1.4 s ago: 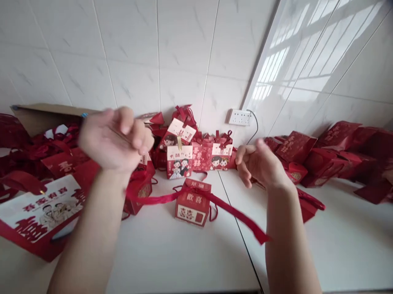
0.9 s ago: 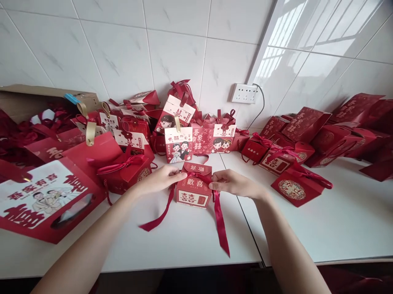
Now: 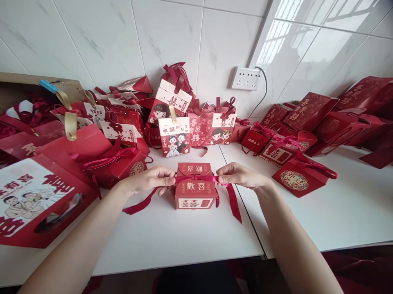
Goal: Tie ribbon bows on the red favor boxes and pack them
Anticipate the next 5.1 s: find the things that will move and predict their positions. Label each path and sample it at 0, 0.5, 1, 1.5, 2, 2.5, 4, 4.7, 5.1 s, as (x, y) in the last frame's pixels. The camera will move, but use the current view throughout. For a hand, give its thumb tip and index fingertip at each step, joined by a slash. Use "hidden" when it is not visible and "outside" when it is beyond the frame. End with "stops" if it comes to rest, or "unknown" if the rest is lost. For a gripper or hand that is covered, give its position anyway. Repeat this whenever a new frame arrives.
red favor box with cream label: (195, 188) (200, 191) (203, 197) (211, 202) (212, 207) (223, 215) (220, 217) (217, 213) (214, 211)
crimson satin ribbon: (196, 177) (199, 177) (196, 174) (200, 174) (202, 176) (204, 180) (202, 180) (201, 180) (197, 179)
left hand: (179, 181)/(167, 190) (185, 184)/(177, 193) (184, 177)/(185, 170) (193, 173)/(191, 174) (196, 177)/(194, 181) (196, 183)/(194, 188) (199, 171)/(195, 176) (203, 167)/(198, 167) (191, 175)/(193, 174)
right hand: (216, 181)/(224, 188) (216, 174)/(210, 178) (201, 172)/(192, 173) (203, 169)/(197, 168) (202, 170)/(197, 166) (204, 174)/(199, 175) (201, 176)/(197, 178) (200, 181)/(208, 173) (200, 177)/(210, 175)

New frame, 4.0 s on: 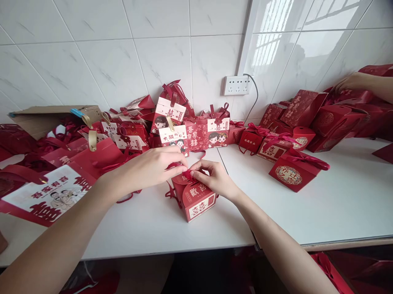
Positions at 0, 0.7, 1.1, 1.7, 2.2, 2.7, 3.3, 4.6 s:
left hand: (185, 167)/(185, 172) (192, 165)/(189, 166) (185, 173)/(187, 173) (190, 176)/(189, 177) (191, 173)/(189, 174) (191, 171)/(188, 172) (187, 171)/(187, 165) (180, 180)/(182, 181)
right hand: (190, 172)/(188, 175) (189, 176)/(198, 170) (190, 173)/(199, 172) (193, 172)/(199, 173) (191, 171)/(198, 173) (192, 170)/(197, 172) (196, 178)/(196, 177) (208, 166)/(208, 173)

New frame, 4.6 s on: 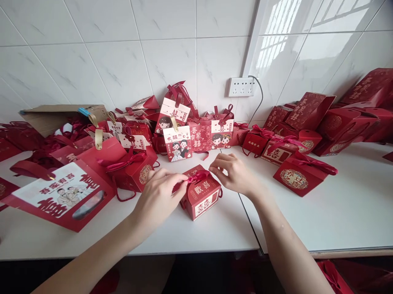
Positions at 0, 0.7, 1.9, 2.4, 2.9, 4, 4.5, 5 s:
red favor box with cream label: (201, 193) (197, 189) (196, 190) (200, 197) (202, 201) stops
crimson satin ribbon: (198, 177) (195, 175) (195, 177) (198, 184) (194, 185) (208, 188) (209, 186) (206, 186)
left hand: (184, 180)/(186, 181) (185, 179)/(184, 178) (182, 177)/(182, 183) (186, 185)/(183, 193) (185, 189)/(184, 190) (200, 183)/(200, 188) stops
right hand: (212, 167)/(212, 174) (199, 175)/(212, 184) (207, 177)/(218, 181) (207, 164)/(209, 169) (197, 177)/(200, 181) (218, 191)/(220, 196) (221, 181)/(230, 184) (215, 163)/(217, 161)

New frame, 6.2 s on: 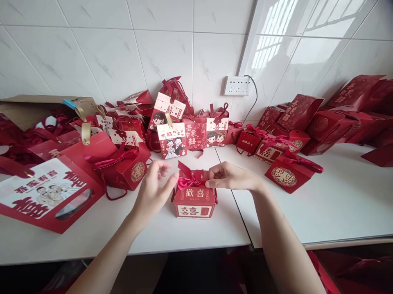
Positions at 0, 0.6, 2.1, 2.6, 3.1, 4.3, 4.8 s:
red favor box with cream label: (195, 197) (197, 197) (197, 197) (192, 191) (188, 191) (190, 178) (186, 181)
crimson satin ribbon: (193, 182) (193, 183) (196, 183) (192, 179) (189, 179) (192, 167) (190, 169)
left hand: (179, 174)/(175, 172) (180, 177)/(175, 192) (179, 181)/(174, 189) (169, 169)/(163, 159) (185, 180)/(188, 171) (189, 167)/(189, 166) (190, 165)/(188, 168)
right hand: (205, 187)/(217, 188) (206, 186)/(217, 187) (212, 170)/(220, 178) (209, 162)/(221, 177) (209, 154)/(210, 169) (202, 197)/(211, 204) (201, 177)/(204, 203)

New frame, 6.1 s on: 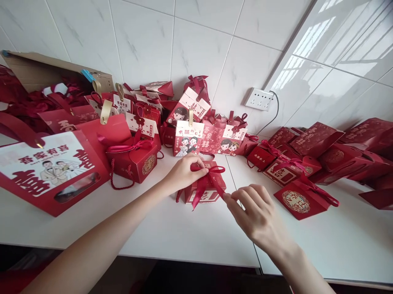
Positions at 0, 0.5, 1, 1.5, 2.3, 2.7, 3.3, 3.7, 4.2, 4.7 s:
red favor box with cream label: (203, 184) (202, 188) (205, 187) (201, 192) (207, 192) (209, 192) (208, 192) (208, 190) (209, 192) (215, 189)
crimson satin ribbon: (208, 171) (207, 174) (209, 173) (208, 179) (212, 179) (211, 179) (209, 179) (211, 176) (210, 180) (217, 179)
left hand: (208, 170)/(204, 173) (208, 169)/(202, 172) (211, 170)/(204, 173) (211, 175)/(205, 176) (211, 174)/(203, 176) (206, 164)/(201, 166) (206, 167)/(198, 173) (204, 168)/(194, 171) (205, 173)/(200, 172) (206, 173)/(201, 170)
right hand: (233, 199)/(227, 203) (227, 202)/(224, 200) (222, 192)/(223, 206) (217, 203)/(225, 211) (223, 209)/(226, 216) (243, 173)/(240, 193) (222, 176)/(229, 191) (223, 174)/(230, 185) (225, 178)/(230, 186) (231, 178)/(237, 186)

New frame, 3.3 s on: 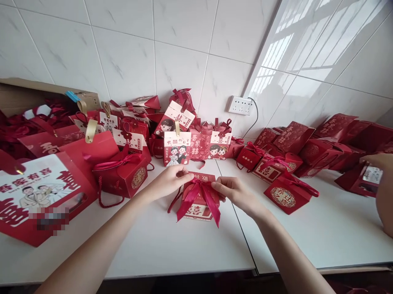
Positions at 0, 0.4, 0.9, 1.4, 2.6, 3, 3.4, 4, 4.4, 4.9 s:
red favor box with cream label: (199, 198) (199, 195) (200, 198) (206, 194) (209, 182) (214, 175) (214, 179) (214, 179) stops
crimson satin ribbon: (199, 185) (200, 182) (200, 186) (207, 183) (209, 181) (213, 179) stops
left hand: (195, 174)/(188, 181) (193, 174)/(184, 179) (194, 179)/(189, 179) (196, 179)/(191, 177) (198, 173)/(193, 178) (206, 188)/(203, 192) (208, 195)/(209, 198) (209, 195)/(210, 199) (210, 196)/(210, 200) (200, 182)/(197, 188)
right hand: (209, 180)/(218, 195) (210, 179)/(219, 188) (213, 182)/(220, 189) (220, 181)/(226, 189) (210, 199)/(221, 163) (211, 194)/(233, 163) (210, 198)/(234, 165) (210, 198)/(235, 165) (209, 198)/(236, 165) (211, 195)/(238, 165)

